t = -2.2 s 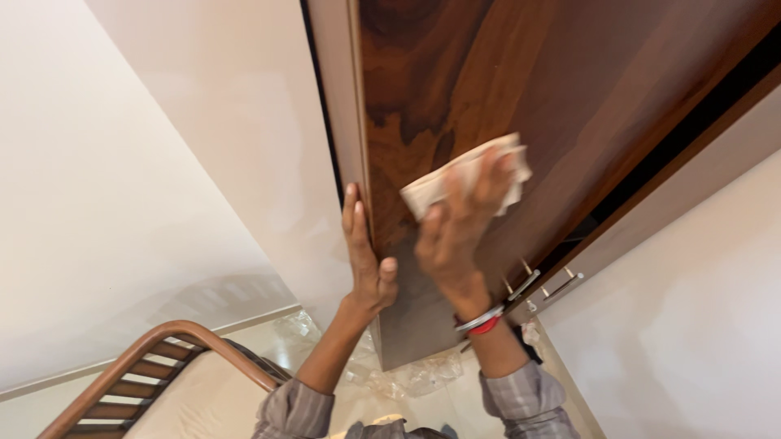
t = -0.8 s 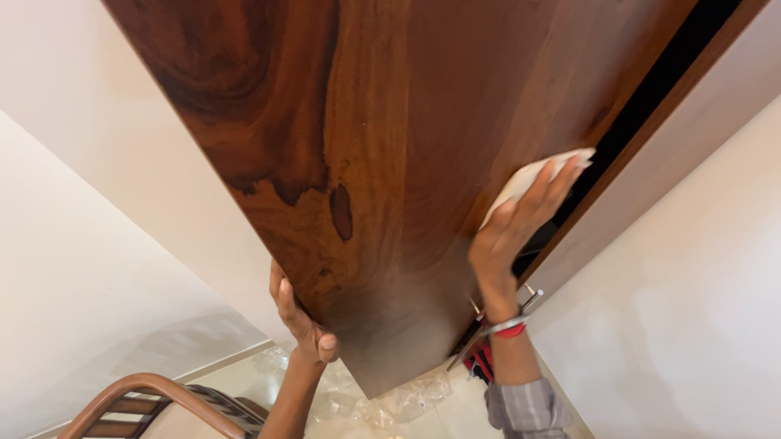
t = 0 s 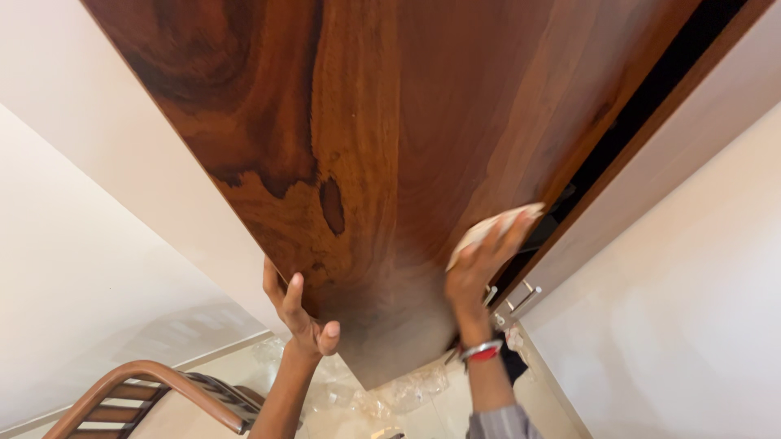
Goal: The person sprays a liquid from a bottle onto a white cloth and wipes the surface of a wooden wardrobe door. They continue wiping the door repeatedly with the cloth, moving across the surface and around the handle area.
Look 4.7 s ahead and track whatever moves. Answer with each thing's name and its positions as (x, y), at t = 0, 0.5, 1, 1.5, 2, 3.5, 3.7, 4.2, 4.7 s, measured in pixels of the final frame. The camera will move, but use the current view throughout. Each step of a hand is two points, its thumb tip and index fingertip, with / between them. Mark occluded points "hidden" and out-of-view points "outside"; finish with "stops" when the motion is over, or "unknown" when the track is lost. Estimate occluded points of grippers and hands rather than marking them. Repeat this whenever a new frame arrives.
folded white cloth: (494, 232) (495, 237) (479, 242) (535, 208) (459, 246) (346, 260) (368, 281) (334, 255) (389, 198)
left hand: (334, 322)/(295, 274) (334, 309)/(292, 278) (338, 310)/(293, 295) (328, 302)/(300, 296) (315, 310)/(301, 283) (278, 312)/(256, 299) (277, 311)/(272, 318) (268, 303)/(263, 344) (281, 314)/(271, 292)
right hand: (472, 244)/(504, 214) (469, 251)/(502, 220) (445, 265)/(476, 234) (510, 226)/(549, 193) (431, 262)/(467, 233) (318, 294)/(321, 263) (340, 305)/(341, 281) (305, 293)/(298, 260) (350, 241)/(363, 194)

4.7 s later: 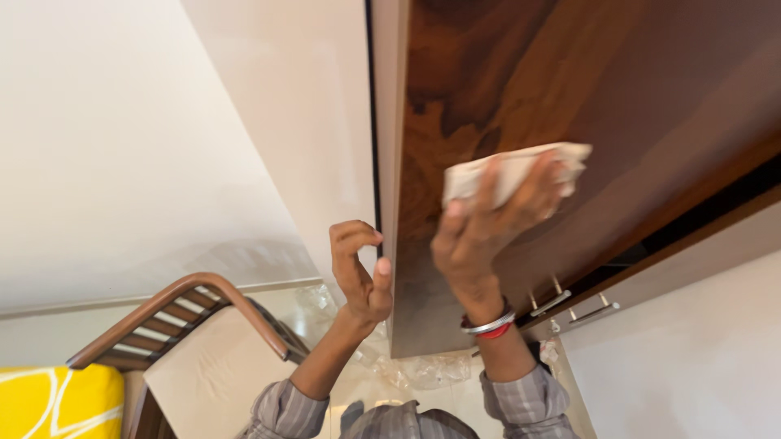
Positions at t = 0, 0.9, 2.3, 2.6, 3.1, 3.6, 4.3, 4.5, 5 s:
folded white cloth: (515, 174) (547, 243) (683, 204) (556, 217) (544, 201) (531, 211) (415, 252) (438, 275) (583, 228)
left hand: (386, 259)/(375, 237) (452, 255)/(447, 230) (443, 248)/(436, 225) (442, 249)/(436, 227) (435, 251)/(434, 230) (433, 274)/(424, 240) (399, 323)/(379, 279) (418, 319)/(399, 284) (567, 307)/(549, 282)
right hand: (461, 207)/(492, 165) (507, 255)/(531, 229) (629, 223)/(680, 188) (509, 242)/(530, 209) (497, 224)/(525, 185) (481, 235)/(502, 199) (387, 279)/(374, 257) (418, 293)/(408, 276) (558, 251)/(553, 229)

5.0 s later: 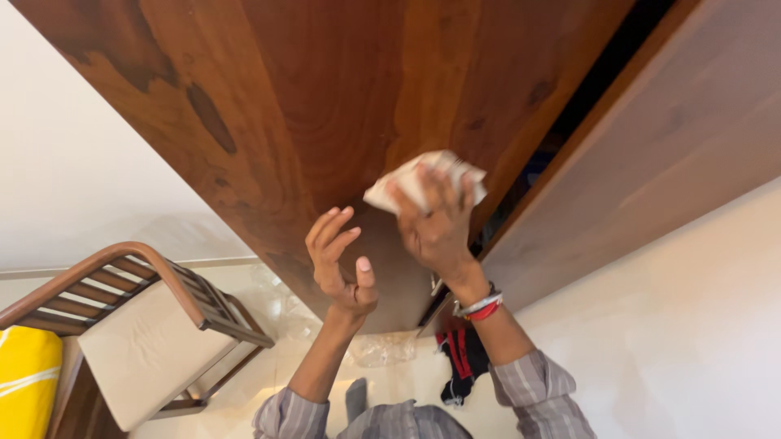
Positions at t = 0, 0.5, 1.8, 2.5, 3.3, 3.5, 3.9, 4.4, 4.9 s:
folded white cloth: (426, 182) (687, 181) (636, 192) (619, 190) (618, 171) (577, 184) (630, 187) (622, 186) (667, 174)
wooden wardrobe door with metal handle: (659, 165) (659, 165) (707, 146) (726, 142) (720, 144) (714, 146) (709, 139) (698, 142) (711, 126)
left hand: (365, 253)/(355, 228) (507, 247)/(497, 206) (525, 239)/(502, 237) (512, 237)/(484, 257) (513, 228)/(489, 218) (511, 228)/(497, 215) (511, 250)/(498, 240) (510, 250)/(495, 240) (515, 261)/(500, 252)
right hand: (402, 206)/(393, 182) (647, 209)/(669, 187) (604, 211)/(643, 180) (587, 200)/(627, 172) (578, 189)/(613, 157) (539, 206)/(558, 179) (594, 209)/(630, 177) (588, 207)/(624, 175) (638, 197)/(687, 160)

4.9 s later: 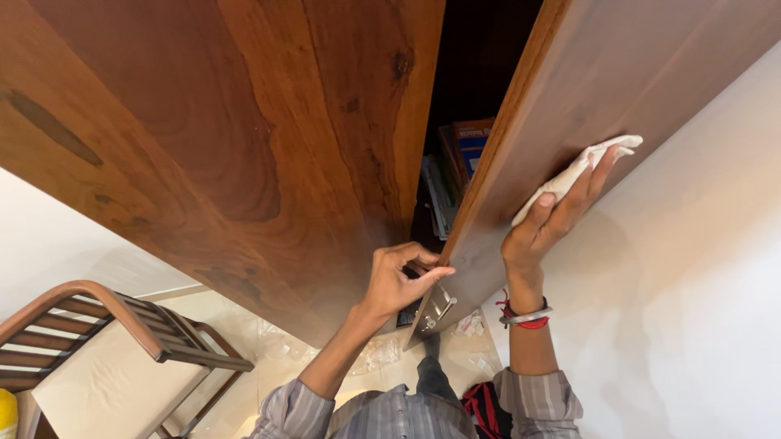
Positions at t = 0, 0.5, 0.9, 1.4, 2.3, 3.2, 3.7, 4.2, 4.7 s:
folded white cloth: (576, 173) (527, 196) (494, 206) (529, 119) (462, 213) (480, 240) (519, 184) (603, 86) (600, 83)
wooden wardrobe door with metal handle: (592, 122) (576, 135) (583, 136) (607, 141) (551, 144) (604, 134) stops
left hand: (450, 271)/(436, 261) (445, 259)/(434, 248) (431, 247)/(420, 252) (431, 237)/(403, 253) (438, 246)/(407, 241) (421, 255)/(405, 238) (477, 203)/(464, 172) (470, 192)/(465, 158) (462, 197)/(455, 166)
right hand: (552, 198)/(594, 158) (498, 219)/(530, 185) (462, 227)/(478, 200) (489, 163)/(494, 119) (444, 238)/(435, 220) (460, 257)/(461, 241) (481, 213)/(498, 179) (540, 135)/(565, 82) (539, 136)/(564, 81)

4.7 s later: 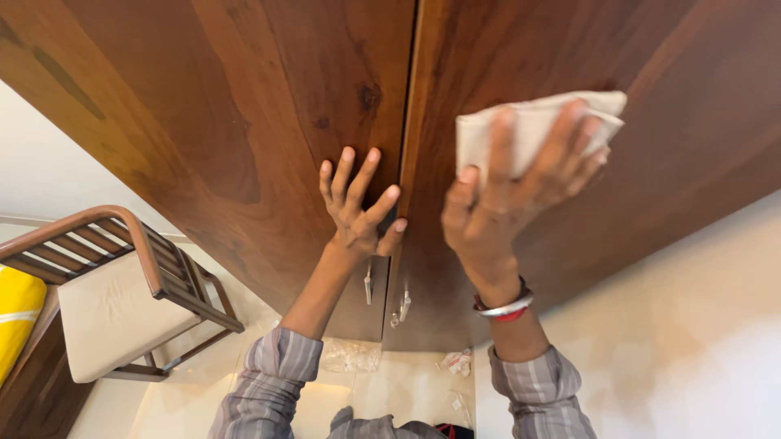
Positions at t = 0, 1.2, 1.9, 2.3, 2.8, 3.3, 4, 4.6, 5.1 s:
folded white cloth: (537, 134) (770, 213) outside (640, 244) (582, 197) (657, 231) (656, 226) (627, 204) (571, 206)
wooden wardrobe door with metal handle: (567, 177) (563, 192) (546, 185) (546, 185) (546, 185) (546, 185) (546, 185) (546, 185) (574, 149)
left hand: (402, 216)/(396, 184) (491, 227)/(503, 205) (488, 229)/(499, 205) (487, 227)/(500, 204) (485, 225)/(496, 204) (482, 224)/(491, 203) (476, 225)/(483, 203) (469, 235)/(477, 209) (436, 291)/(446, 263)
right hand: (471, 174)/(499, 123) (697, 222)/(771, 193) (721, 198)/outside (595, 252)/(628, 224) (536, 222)/(549, 188) (606, 244)/(648, 216) (599, 239)/(643, 209) (575, 214)/(627, 179) (525, 220)/(573, 183)

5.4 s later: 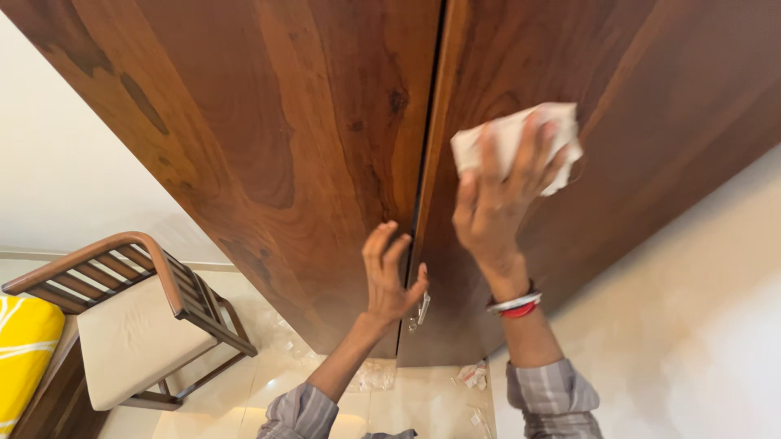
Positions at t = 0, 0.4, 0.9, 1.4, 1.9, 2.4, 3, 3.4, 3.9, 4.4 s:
folded white cloth: (517, 146) (511, 183) (458, 240) (447, 193) (548, 164) (483, 234) (482, 241) (500, 164) (545, 172) (328, 153)
wooden wardrobe door with metal handle: (580, 159) (580, 159) (580, 159) (580, 159) (580, 159) (522, 166) (529, 159) stops
left hand: (421, 262)/(405, 235) (355, 210)/(319, 175) (340, 202)/(309, 170) (336, 208)/(306, 177) (332, 220)/(303, 193) (329, 230)/(299, 206) (338, 242)/(317, 213) (341, 257)/(328, 225) (323, 263)/(317, 232) (292, 202)/(286, 158)
right hand: (471, 174)/(489, 133) (470, 205)/(501, 168) (429, 248)/(448, 221) (401, 212)/(421, 175) (475, 178)/(522, 138) (444, 246)/(456, 219) (454, 253)/(462, 228) (450, 185)/(471, 144) (504, 180)/(547, 143) (307, 183)/(299, 152)

